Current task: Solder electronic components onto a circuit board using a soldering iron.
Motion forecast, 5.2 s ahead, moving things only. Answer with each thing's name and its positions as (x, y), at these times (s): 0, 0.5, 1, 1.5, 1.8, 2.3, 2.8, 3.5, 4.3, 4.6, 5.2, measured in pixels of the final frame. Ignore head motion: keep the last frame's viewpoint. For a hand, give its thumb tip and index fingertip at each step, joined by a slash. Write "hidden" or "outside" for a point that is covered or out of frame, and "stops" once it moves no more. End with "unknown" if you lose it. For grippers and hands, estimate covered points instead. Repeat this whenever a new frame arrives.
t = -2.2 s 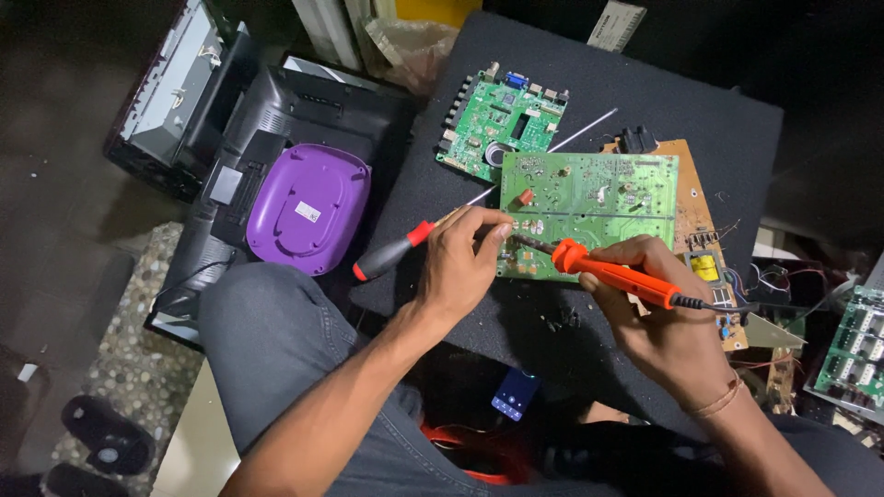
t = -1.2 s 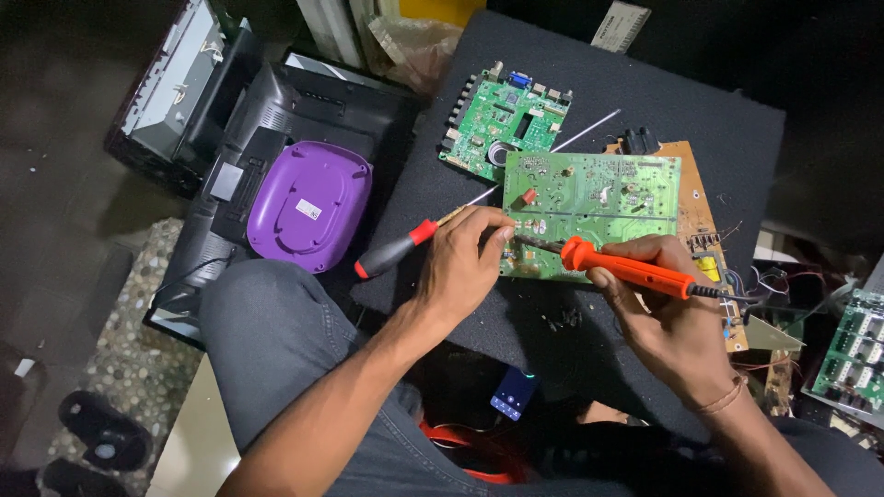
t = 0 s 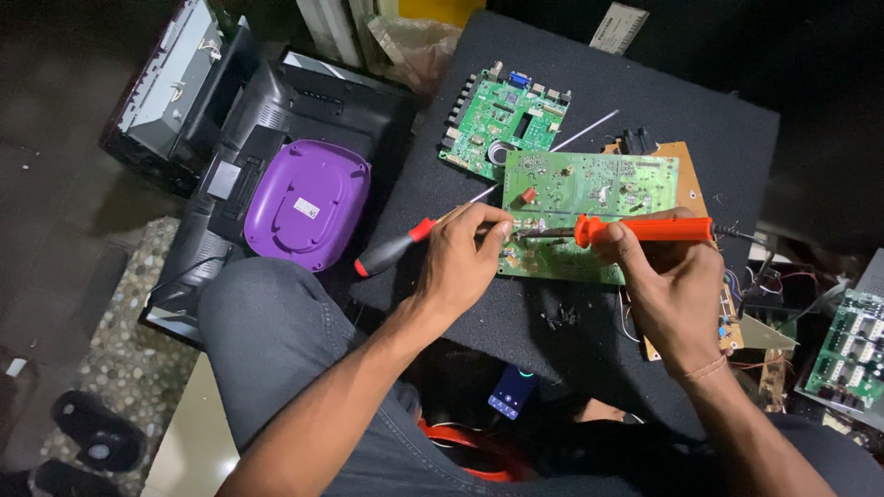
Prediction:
orange soldering iron: (624, 231) (623, 224) (622, 220) (628, 224) (624, 225) (622, 225) (617, 223) stops
right hand: (613, 225)/(602, 245) (615, 219)/(604, 228) (615, 216)/(602, 228) (623, 214)/(603, 237) (619, 216)/(600, 238) (616, 216)/(599, 235) (611, 216)/(597, 231) (604, 208)/(609, 218) stops

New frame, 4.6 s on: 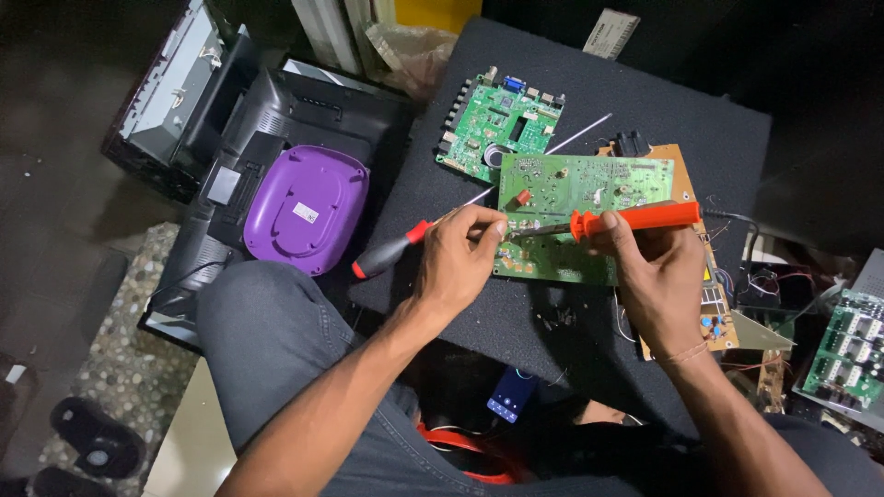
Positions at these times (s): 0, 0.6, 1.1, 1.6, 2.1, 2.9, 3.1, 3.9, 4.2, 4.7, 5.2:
orange soldering iron: (613, 221) (614, 222) (619, 223) (624, 225) (621, 224) (613, 236) (610, 237) (610, 239) (617, 236) (625, 234) (618, 237)
right hand: (605, 213)/(607, 225) (607, 216)/(612, 225) (615, 215)/(619, 224) (622, 215)/(613, 229) (617, 217)/(609, 231) (600, 235)/(618, 241) (596, 240)/(615, 242) (597, 243)/(615, 242) (602, 237)/(618, 237) (616, 234)/(631, 239) (607, 239)/(623, 239)

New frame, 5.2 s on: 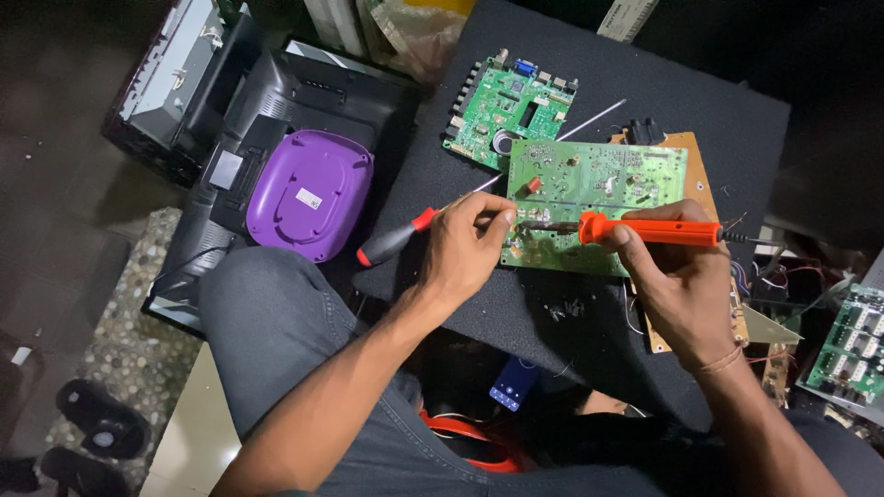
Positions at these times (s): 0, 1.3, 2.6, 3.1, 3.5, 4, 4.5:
right hand: (617, 230)/(633, 231) (613, 236)/(630, 238) (621, 233)/(635, 236) (617, 233)/(635, 235) (620, 232)/(638, 236) (612, 239)/(630, 237) (604, 246)/(622, 241)

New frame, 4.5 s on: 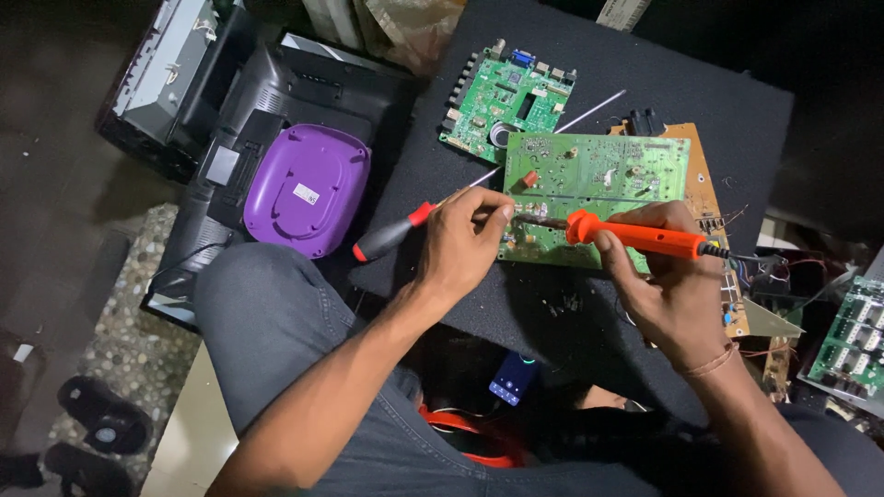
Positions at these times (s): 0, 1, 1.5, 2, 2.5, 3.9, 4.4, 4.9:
right hand: (601, 239)/(620, 233) (603, 229)/(624, 229) (611, 225)/(631, 230) (615, 226)/(637, 234) (611, 227)/(637, 233) (603, 243)/(623, 238) (593, 251)/(608, 240) (604, 227)/(627, 236)

